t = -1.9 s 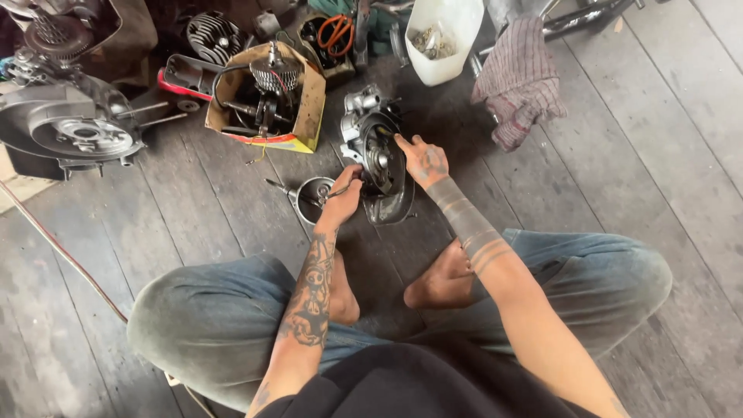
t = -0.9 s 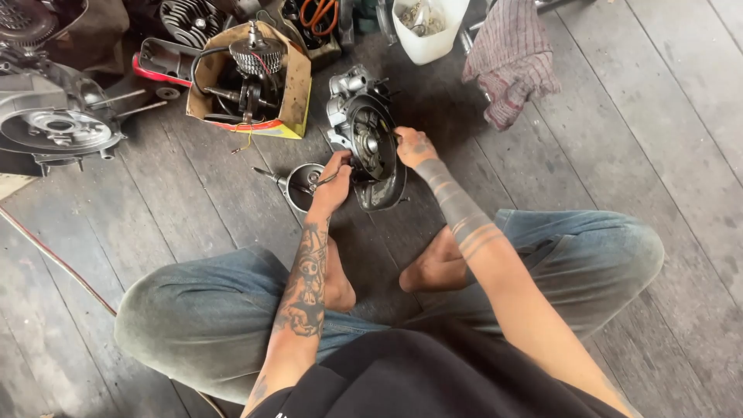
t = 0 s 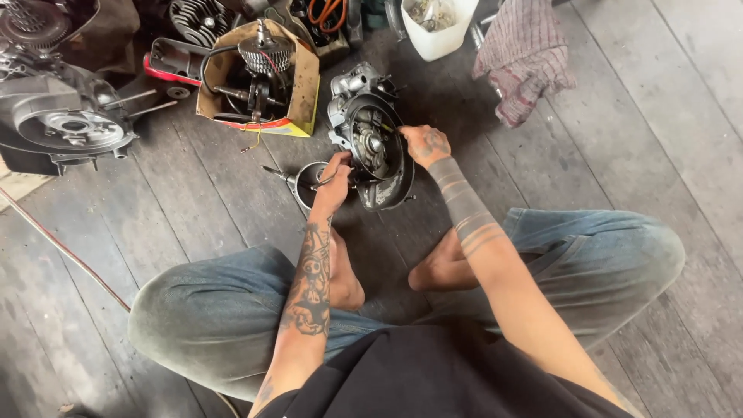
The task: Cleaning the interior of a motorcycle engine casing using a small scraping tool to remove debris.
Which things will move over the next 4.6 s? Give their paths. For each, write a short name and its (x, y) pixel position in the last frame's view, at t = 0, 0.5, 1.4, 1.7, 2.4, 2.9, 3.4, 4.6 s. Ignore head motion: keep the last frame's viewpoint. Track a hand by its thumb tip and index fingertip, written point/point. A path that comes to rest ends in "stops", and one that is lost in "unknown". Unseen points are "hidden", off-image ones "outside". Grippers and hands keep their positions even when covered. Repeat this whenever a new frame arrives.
small yellow-handled brush: (401, 131) (404, 136) (404, 157) (398, 129) (406, 133) (406, 137) (409, 140) (410, 129)
thin metal scraping tool: (329, 178) (338, 180) (325, 185) (329, 188) (333, 183) (337, 180) (339, 183) (345, 181)
right hand: (406, 142)/(401, 132) (412, 144)/(409, 132) (408, 157)/(402, 151) (405, 141)/(405, 134) (414, 153)/(415, 147) (416, 154)/(417, 149) (419, 162)/(412, 144) (423, 142)/(416, 130)

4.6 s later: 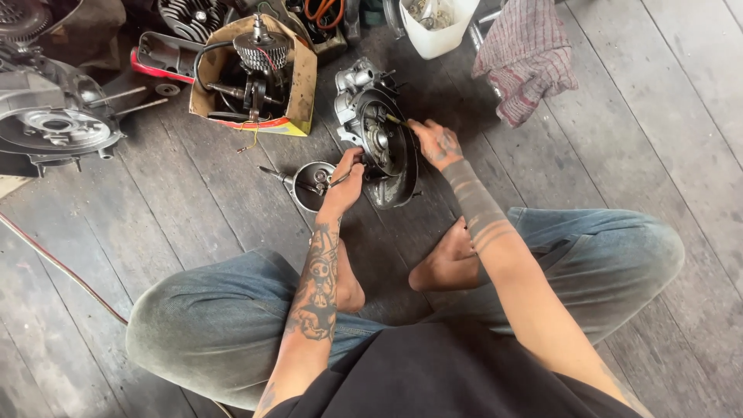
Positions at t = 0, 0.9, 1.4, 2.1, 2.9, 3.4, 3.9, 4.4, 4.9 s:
small yellow-handled brush: (405, 124) (412, 132) (420, 156) (414, 150) (413, 148) (410, 162) (414, 155) (415, 150) (413, 167)
right hand: (419, 137)/(411, 125) (423, 137)/(414, 134) (430, 161)/(422, 159) (421, 165)/(415, 145) (420, 170)/(417, 148) (422, 184)/(417, 160) (426, 181)/(421, 157) (426, 169)/(419, 148) (418, 181)/(415, 164)

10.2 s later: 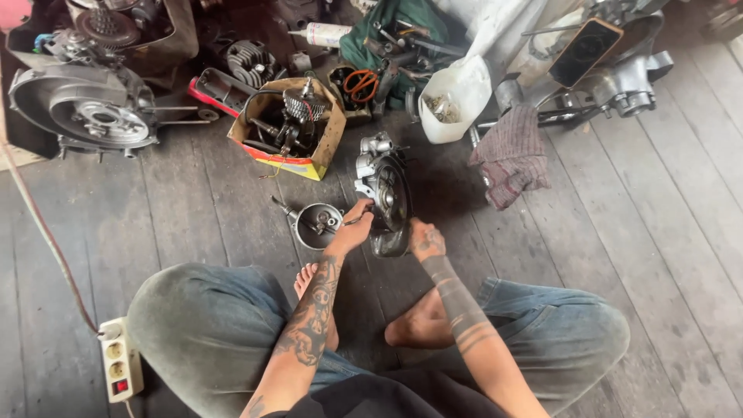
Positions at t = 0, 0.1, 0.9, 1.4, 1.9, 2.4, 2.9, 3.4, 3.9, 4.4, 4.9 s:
small yellow-handled brush: (409, 222) (410, 223) (407, 231) (411, 229) (405, 231) (405, 228) (400, 231) (407, 222) (393, 183) (398, 188) (403, 183)
thin metal scraping tool: (354, 219) (355, 223) (351, 225) (354, 225) (351, 219) (346, 222) (345, 221) (344, 228) (329, 229) (337, 225) (336, 224)
left hand: (371, 216)/(374, 205) (372, 218)/(375, 206) (369, 216)/(373, 206) (369, 216)/(372, 205) (369, 214)/(371, 203) (363, 214)/(367, 204) (364, 214)/(368, 204) (363, 219)/(367, 208) (354, 224)/(358, 215) (359, 217)/(363, 209) (359, 217)/(362, 206)
right hand: (411, 232)/(410, 226) (413, 229)/(413, 223) (412, 238)/(412, 230) (410, 236)/(412, 227) (409, 238)/(409, 232) (408, 239)/(408, 231) (403, 242)/(403, 234) (411, 230)/(409, 223) (404, 192)/(396, 179) (405, 199)/(402, 194) (396, 186)/(397, 181)

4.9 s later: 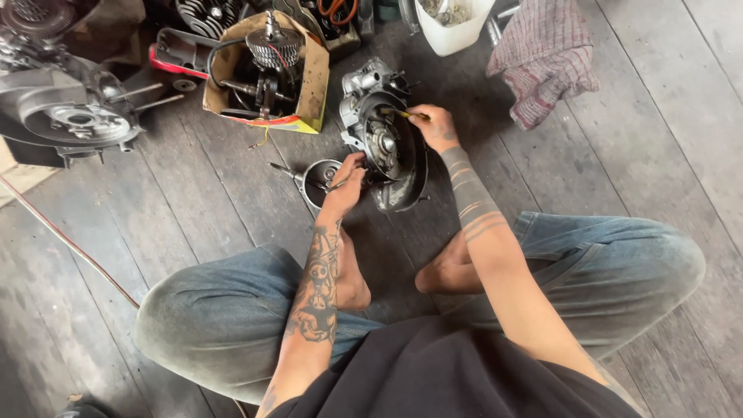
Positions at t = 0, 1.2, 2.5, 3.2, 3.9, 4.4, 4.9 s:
small yellow-handled brush: (412, 115) (424, 134) (410, 117) (422, 149) (410, 115) (400, 124) (464, 144)
thin metal scraping tool: (340, 183) (344, 185) (355, 183) (361, 184) (358, 181) (360, 188) (358, 189)
right hand: (404, 121)/(404, 114) (419, 130)/(423, 129) (413, 120)/(413, 118) (427, 142)/(428, 142) (399, 113)/(409, 121) (408, 130)/(408, 125) (450, 149)/(464, 155)

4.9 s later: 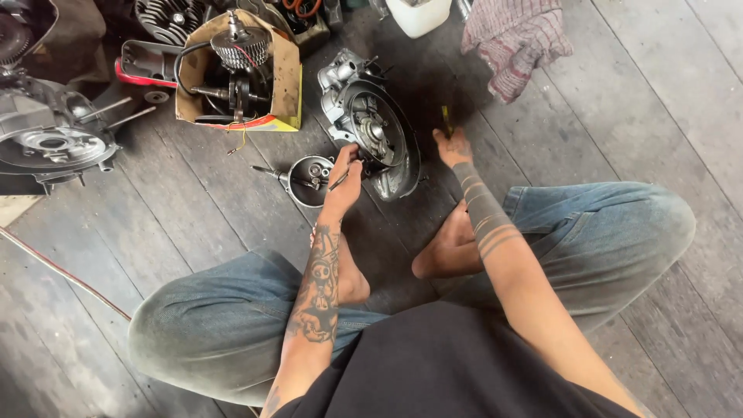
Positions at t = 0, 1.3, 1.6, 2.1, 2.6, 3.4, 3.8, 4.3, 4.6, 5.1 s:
metal engine casing half: (369, 123) (394, 101) (378, 117) (354, 114) (374, 154) (368, 165) (368, 161) (368, 158) (368, 154) (376, 152)
small yellow-handled brush: (447, 122) (515, 61) (490, 85) (396, 109) (397, 139) (344, 93) (441, 132) (432, 136) (433, 127) (428, 134)
thin metal scraping tool: (340, 179) (357, 207) hidden hidden hidden hidden hidden hidden hidden hidden
left hand: (358, 158)/(361, 143) (365, 188)/(380, 164) (381, 192)/(430, 190) (316, 156)/(295, 131) (345, 181)/(330, 160) (355, 188)/(333, 190) (354, 185)/(333, 183) (356, 184)/(335, 182) (359, 182)/(338, 183) (364, 181)/(341, 181)
right hand: (433, 128)/(448, 133) (485, 93)/(487, 69) (469, 102)/(463, 83) (408, 103)/(408, 97) (406, 129)/(398, 123) (367, 92)/(350, 82) (444, 133)/(446, 132) (429, 140)/(432, 137) (434, 130)/(438, 130) (434, 136)/(437, 136)

